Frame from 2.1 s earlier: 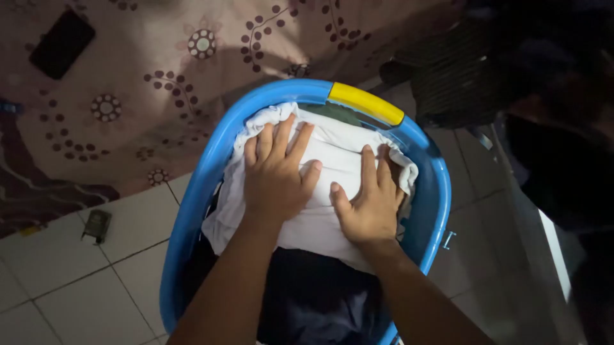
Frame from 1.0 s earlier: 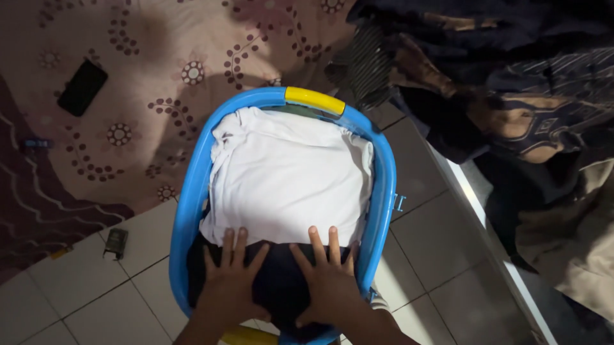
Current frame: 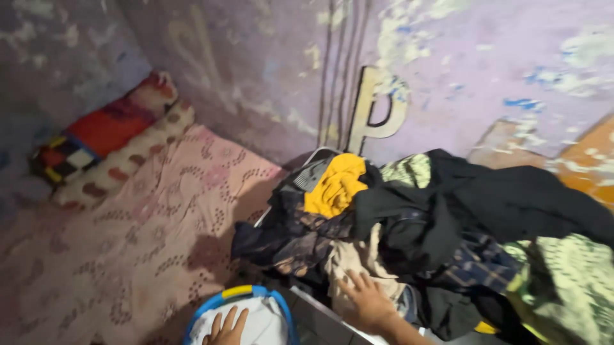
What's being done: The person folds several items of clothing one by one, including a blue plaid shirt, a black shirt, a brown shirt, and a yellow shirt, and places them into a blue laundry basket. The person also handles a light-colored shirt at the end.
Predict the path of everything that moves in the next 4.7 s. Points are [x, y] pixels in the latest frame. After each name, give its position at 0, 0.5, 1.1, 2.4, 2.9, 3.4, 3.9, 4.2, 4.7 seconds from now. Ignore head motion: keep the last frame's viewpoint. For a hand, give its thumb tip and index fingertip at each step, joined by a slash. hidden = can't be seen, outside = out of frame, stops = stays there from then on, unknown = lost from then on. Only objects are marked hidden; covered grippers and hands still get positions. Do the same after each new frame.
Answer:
blue plaid shirt: [478, 264] [478, 264] [472, 248] outside [495, 181] [402, 193] [408, 188] [448, 175] [546, 87]
left hand: [242, 333]/[247, 310] [330, 252]/[324, 218] [374, 221]/[371, 194] [522, 85]/[520, 75] [407, 173]/[402, 167] [384, 258]/[408, 261] [351, 239]/[373, 216] [344, 174]/[358, 167] [377, 89]/[384, 83]
right hand: [343, 318]/[339, 280] [470, 270]/[472, 235] [464, 270]/[482, 243] outside [588, 228]/[580, 227] [440, 268]/[433, 229] [453, 248]/[468, 250] [529, 206]/[530, 198] outside

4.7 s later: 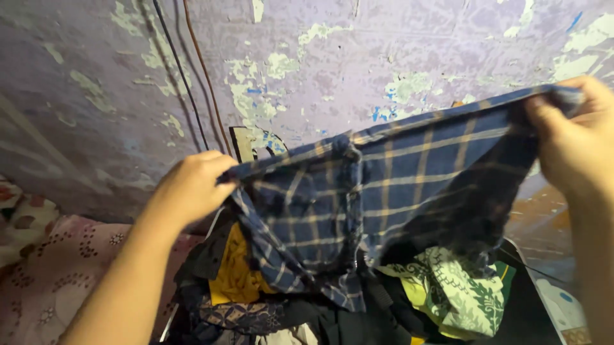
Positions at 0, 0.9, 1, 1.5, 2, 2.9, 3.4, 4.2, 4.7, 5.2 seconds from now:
blue plaid shirt: [360, 206] [337, 158] [336, 159] [335, 181] [341, 219] [305, 126] [295, 154] [277, 269] [275, 267] [269, 267]
left hand: [230, 185]/[237, 176] [154, 78]/[168, 74] [205, 118]/[181, 93] [248, 129]/[247, 132] [344, 136]/[353, 143] [250, 70]/[254, 3] [226, 134]/[198, 128] outside/[245, 340] [247, 278]/[231, 276] [246, 271]/[235, 272]
right hand: [528, 97]/[548, 96] [507, 49]/[510, 52] [496, 66]/[497, 64] [430, 117]/[437, 123] [349, 145]/[352, 148] [364, 56]/[364, 53] [348, 69]/[343, 68] [321, 320]/[315, 314] [300, 263]/[324, 257] [281, 273]/[301, 269]

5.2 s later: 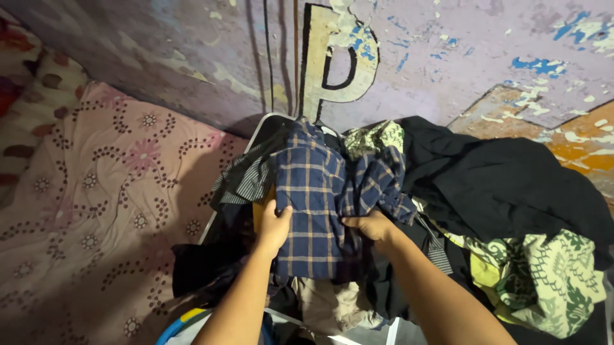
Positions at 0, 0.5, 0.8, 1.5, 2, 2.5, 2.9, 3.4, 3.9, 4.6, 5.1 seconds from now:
blue plaid shirt: [319, 206] [339, 238] [351, 278] outside outside outside outside outside outside outside outside
left hand: [292, 205]/[278, 200] [317, 259]/[298, 256] [308, 306]/[307, 288] outside outside outside outside outside outside outside outside
right hand: [334, 219]/[352, 214] [365, 256]/[371, 254] [379, 292]/[375, 272] outside outside outside outside outside outside outside outside

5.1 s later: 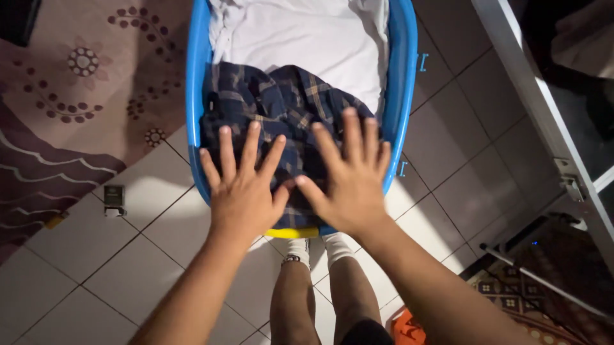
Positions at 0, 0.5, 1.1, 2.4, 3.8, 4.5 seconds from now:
blue plaid shirt: [293, 139] [287, 135] [289, 123] [292, 131] [292, 144] [294, 132]
left hand: [292, 186]/[283, 137] [294, 169]/[278, 132] [294, 153]/[294, 116] [296, 132]/[297, 95] [294, 153]/[281, 108] [292, 154]/[278, 118]
right hand: [297, 180]/[317, 125] [293, 169]/[315, 128] [293, 157]/[312, 125] [299, 146]/[315, 110] [292, 162]/[312, 128] [288, 158]/[309, 128]

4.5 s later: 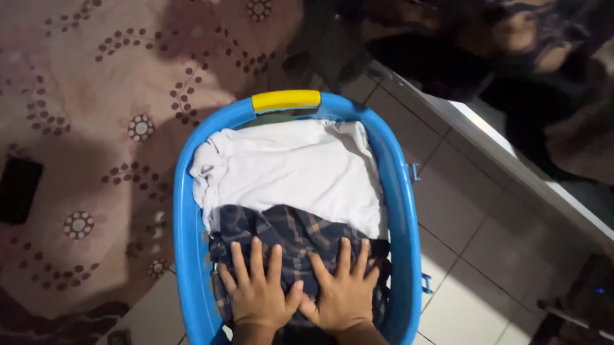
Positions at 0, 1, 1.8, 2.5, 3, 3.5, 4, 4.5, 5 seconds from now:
blue laundry basket with yellow handles: [297, 235] [297, 235] [295, 261] [351, 198] [351, 198] hidden hidden hidden hidden
left hand: [300, 282]/[278, 247] [285, 202]/[270, 151] [226, 160]/[208, 165] [353, 191]/[360, 146] outside outside outside unknown
right hand: [297, 293]/[312, 253] [293, 209]/[312, 170] [402, 238]/[400, 251] [593, 277]/[589, 264] outside outside outside unknown

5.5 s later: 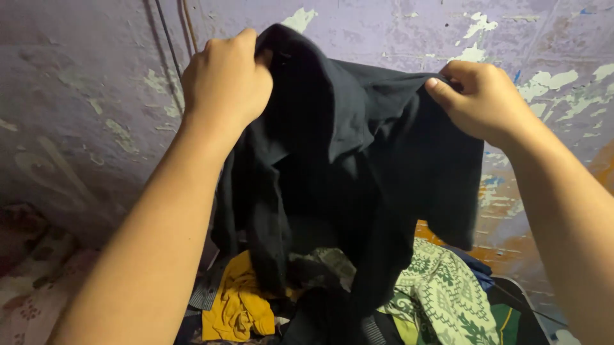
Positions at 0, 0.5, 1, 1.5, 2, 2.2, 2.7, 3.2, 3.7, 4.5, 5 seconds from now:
black collared shirt: [341, 163] [347, 176] [315, 220] [340, 199] [318, 203] [305, 196] [327, 190] [347, 186] [288, 216] [287, 244] [305, 327]
left hand: [260, 55]/[245, 68] [248, 41]/[261, 30] [329, 88]/[345, 76] [234, 183]/[235, 173] [217, 152]/[207, 136] [182, 149]/[179, 140] [251, 250]/[241, 196] [271, 215]/[273, 190] [255, 167]/[246, 143] [241, 203]/[248, 189] outside
right hand: [430, 84]/[445, 98] [404, 99]/[420, 117] [306, 162]/[312, 135] [358, 127]/[367, 123] [364, 117]/[372, 121] [349, 102]/[362, 97] unknown

